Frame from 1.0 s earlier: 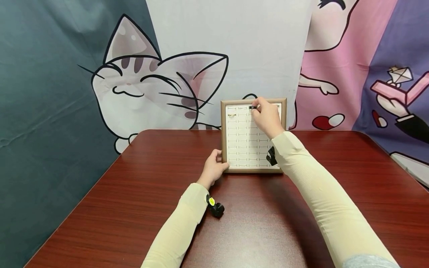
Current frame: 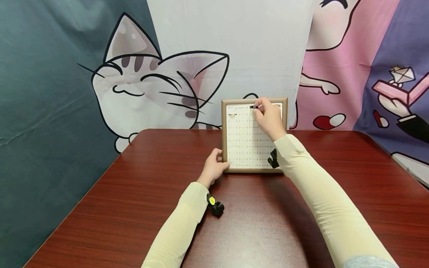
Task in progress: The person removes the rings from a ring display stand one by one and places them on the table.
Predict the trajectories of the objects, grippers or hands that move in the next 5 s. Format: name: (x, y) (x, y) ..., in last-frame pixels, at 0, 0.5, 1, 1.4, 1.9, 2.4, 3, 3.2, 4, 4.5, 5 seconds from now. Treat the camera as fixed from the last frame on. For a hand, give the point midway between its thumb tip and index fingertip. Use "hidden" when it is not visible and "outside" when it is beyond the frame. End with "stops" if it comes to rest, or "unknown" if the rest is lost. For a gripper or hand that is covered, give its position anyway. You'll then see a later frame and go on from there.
black ring: (255, 107) (255, 107) (256, 107) (256, 107) (260, 105) (269, 108) (278, 116) (281, 122) (291, 145) (298, 153) (298, 167)
right hand: (255, 107) (256, 107) (257, 107) (257, 107) (261, 107) (270, 111) (279, 121) (282, 127) (293, 150) (299, 161) (302, 173)

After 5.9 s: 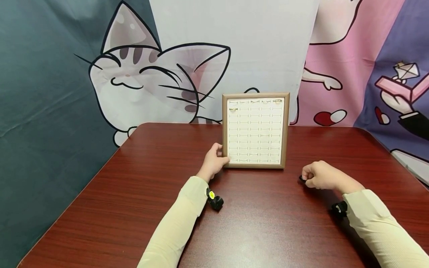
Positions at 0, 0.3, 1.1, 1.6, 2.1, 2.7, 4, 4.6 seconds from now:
black ring: (302, 179) (303, 181) (305, 185) stops
right hand: (309, 184) (310, 187) (311, 190) (311, 191) (308, 184) (293, 155) (270, 109) (268, 102)

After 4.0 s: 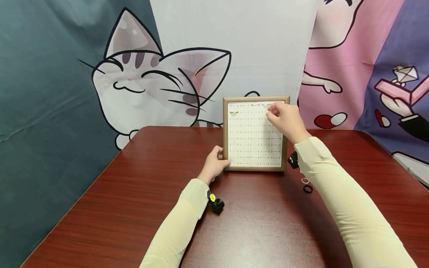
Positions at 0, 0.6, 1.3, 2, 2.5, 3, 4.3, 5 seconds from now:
thin silver ring: (266, 105) (266, 105) (265, 106) (266, 105) (267, 105) (268, 106) (276, 123) (285, 134)
right hand: (270, 111) (268, 105) (268, 105) (270, 105) (270, 105) (271, 106) (279, 123) (289, 136)

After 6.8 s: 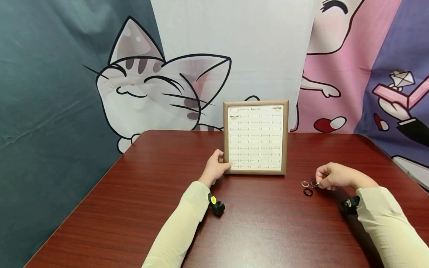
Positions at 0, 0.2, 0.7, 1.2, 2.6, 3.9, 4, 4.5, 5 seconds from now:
right hand: (323, 187) (323, 189) (325, 194) (324, 198) (301, 157) (284, 120) (283, 117) (283, 111) (281, 108)

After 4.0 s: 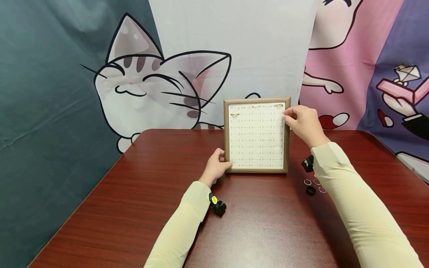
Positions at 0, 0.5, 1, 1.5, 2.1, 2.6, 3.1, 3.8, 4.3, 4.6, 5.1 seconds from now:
gold ring: (279, 106) (279, 106) (278, 106) (278, 106) (278, 106) (279, 105) (280, 106) (286, 108) (291, 123) (293, 142) (299, 174)
right hand: (285, 115) (284, 108) (283, 105) (282, 106) (282, 106) (283, 106) (284, 106) (289, 109) (296, 128) (299, 147) (306, 178)

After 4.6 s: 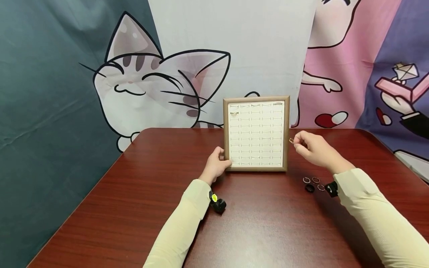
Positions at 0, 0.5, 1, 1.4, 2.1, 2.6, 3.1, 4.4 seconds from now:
gold ring: (292, 141) (298, 172) (306, 192) (308, 196) (311, 199) (312, 200) (312, 201) hidden
right hand: (298, 146) (304, 176) (313, 193) (315, 197) (317, 202) (317, 204) (316, 204) (272, 156)

